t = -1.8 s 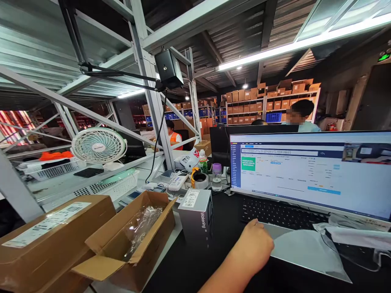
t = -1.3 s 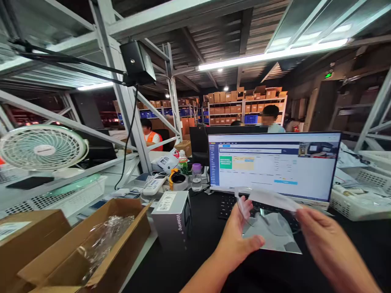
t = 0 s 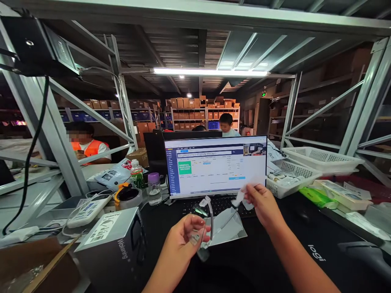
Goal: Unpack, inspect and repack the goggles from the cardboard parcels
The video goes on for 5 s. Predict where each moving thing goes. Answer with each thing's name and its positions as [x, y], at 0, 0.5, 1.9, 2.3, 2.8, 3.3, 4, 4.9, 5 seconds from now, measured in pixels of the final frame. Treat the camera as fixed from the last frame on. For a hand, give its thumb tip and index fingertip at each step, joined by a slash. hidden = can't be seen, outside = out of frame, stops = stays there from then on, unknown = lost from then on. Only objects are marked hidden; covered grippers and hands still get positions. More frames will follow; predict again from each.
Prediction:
clear safety goggles: [211, 230] [168, 217] [208, 236] [186, 227] [182, 228] [193, 230] [210, 225] [201, 230] [200, 231]
grey cleaning cloth: [248, 203] [248, 203] [248, 203] [248, 203] [249, 197] [246, 199] [223, 246] [254, 223] [259, 214]
frosted plastic bag: [227, 228] [213, 231] [228, 229] stops
left hand: [207, 225]/[203, 226] [171, 207]/[167, 207] [210, 230]/[207, 224] [191, 215]/[183, 210] [190, 217]/[183, 213] [187, 228]/[192, 217] [208, 245]/[215, 221] [197, 232]/[199, 210] [195, 232]/[198, 209]
right hand: [246, 184]/[241, 189] [221, 216]/[215, 218] [241, 204]/[237, 205] [258, 192]/[259, 192] [250, 204]/[250, 200] [253, 182]/[247, 183] [211, 252]/[228, 260] [247, 194]/[247, 197] [256, 189]/[256, 195]

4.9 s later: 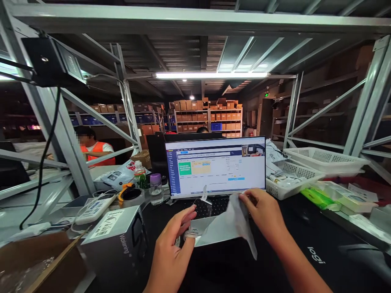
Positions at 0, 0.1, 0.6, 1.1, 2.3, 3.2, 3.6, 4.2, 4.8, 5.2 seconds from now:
clear safety goggles: [197, 228] [195, 229] [202, 236] [202, 232] [195, 228] [200, 227] [204, 228] [210, 231] [209, 231] [202, 229]
grey cleaning cloth: [241, 220] [249, 211] [236, 219] [210, 212] [209, 234] [209, 247] [216, 242] [226, 247] [224, 249] [206, 249]
left hand: [191, 230]/[194, 209] [190, 229]/[193, 208] [194, 237]/[202, 213] [195, 234]/[200, 211] [189, 229]/[191, 204] [198, 237]/[198, 210] [199, 241]/[203, 215] [203, 244]/[211, 221] [206, 245]/[211, 221] [199, 239]/[198, 212]
right hand: [242, 194]/[242, 197] [251, 189]/[251, 195] [248, 185]/[256, 188] [220, 229]/[205, 223] [217, 227]/[211, 208] [211, 245]/[230, 237] [217, 232]/[233, 233] [226, 227]/[240, 225] [227, 227]/[240, 225] [204, 253]/[226, 244]

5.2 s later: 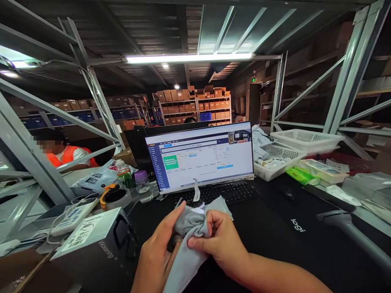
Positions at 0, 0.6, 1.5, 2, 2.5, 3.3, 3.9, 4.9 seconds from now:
clear safety goggles: [186, 224] [186, 228] [158, 233] [173, 234] [181, 242] [183, 235] [183, 242] [186, 219]
grey cleaning cloth: [189, 244] [189, 244] [211, 199] [221, 197] [210, 230] [195, 248] [200, 257] [194, 237]
left hand: [184, 234]/[181, 207] [182, 234]/[181, 208] [152, 235]/[164, 208] [154, 239]/[169, 211] [166, 242]/[181, 215] [174, 236]/[188, 216] [167, 231]/[173, 224] [181, 241]/[183, 215]
right hand: [185, 250]/[211, 235] [192, 245]/[207, 229] [218, 192]/[226, 191] [224, 194]/[224, 185] [218, 212]/[212, 207] [199, 218]/[186, 209] [196, 254]/[216, 240] [192, 230]/[211, 231]

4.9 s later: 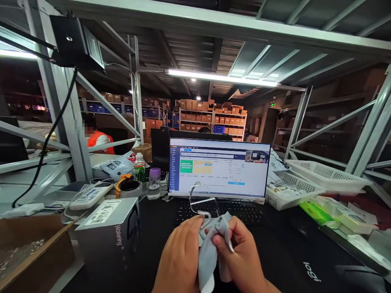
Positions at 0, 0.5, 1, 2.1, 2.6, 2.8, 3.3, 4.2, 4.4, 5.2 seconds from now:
clear safety goggles: [205, 224] [202, 227] [205, 226] [211, 225] [218, 227] [223, 227] [213, 233] [219, 233] [227, 237] [217, 229]
grey cleaning cloth: [212, 244] [206, 250] [213, 245] [218, 240] [230, 246] [240, 235] [226, 240] [233, 236] [245, 234] [230, 235]
left hand: [197, 245]/[203, 220] [193, 249]/[202, 222] [193, 246]/[204, 218] [203, 243]/[208, 226] [207, 242]/[214, 231] [208, 239]/[217, 231] [202, 250]/[209, 235] [217, 250]/[219, 255] [216, 256]/[220, 258] [209, 244]/[214, 241]
right hand: [213, 236]/[228, 243] [200, 260]/[218, 253] [212, 244]/[226, 251] [218, 240]/[221, 232] [231, 231]/[232, 233] [244, 216]/[239, 217] [222, 247]/[233, 232] [225, 235]/[232, 225] [235, 221]/[233, 215] [224, 225]/[230, 219]

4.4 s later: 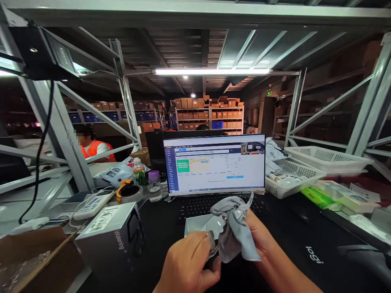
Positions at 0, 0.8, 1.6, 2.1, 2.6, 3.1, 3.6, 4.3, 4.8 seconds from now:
clear safety goggles: [219, 232] [209, 225] [199, 223] [209, 222] [196, 221] [213, 225] [208, 224] [201, 224] [196, 223]
grey cleaning cloth: [235, 228] [222, 230] [204, 250] [228, 210] [189, 251] [246, 201] [218, 206] [225, 217] [204, 244]
left hand: [210, 251]/[214, 253] [203, 241]/[207, 237] [189, 234]/[193, 230] [198, 236]/[202, 233] [182, 235]/[189, 228] [198, 235]/[205, 234] [197, 234]/[204, 233] [192, 230]/[197, 230] [186, 234]/[192, 227]
right hand: [224, 217]/[224, 210] [215, 221]/[223, 214] [218, 238]/[207, 252] [236, 212]/[225, 204] [194, 260]/[181, 265] [251, 208]/[241, 202] [225, 224]/[210, 210] [230, 199]/[225, 195] [200, 249]/[200, 239]

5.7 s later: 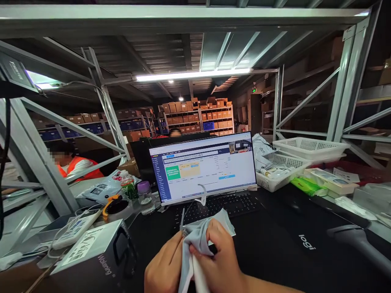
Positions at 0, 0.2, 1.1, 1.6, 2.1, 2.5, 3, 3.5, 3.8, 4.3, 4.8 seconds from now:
clear safety goggles: [191, 230] [192, 229] [196, 231] [189, 232] [195, 235] [189, 233] [200, 232] [189, 232] [185, 233] [196, 233] [190, 231]
grey cleaning cloth: [195, 251] [200, 251] [250, 204] [202, 247] [215, 244] [197, 252] [227, 225] [209, 233] [198, 246] [218, 246] [199, 241]
left hand: [185, 253]/[187, 240] [188, 256]/[192, 241] [192, 244]/[193, 240] [188, 247]/[186, 237] [188, 254]/[195, 246] [180, 247]/[187, 240] [195, 249]/[197, 241] [185, 247]/[189, 240] [183, 250]/[185, 239] [191, 257]/[199, 246] [186, 250]/[190, 237]
right hand: [190, 245]/[201, 255] [194, 238]/[205, 237] [247, 195]/[250, 194] [197, 252]/[206, 239] [209, 220]/[218, 217] [181, 266]/[207, 249] [223, 199]/[223, 195] [213, 229]/[216, 218] [193, 255]/[200, 237] [209, 230]/[223, 222] [188, 248]/[205, 247]

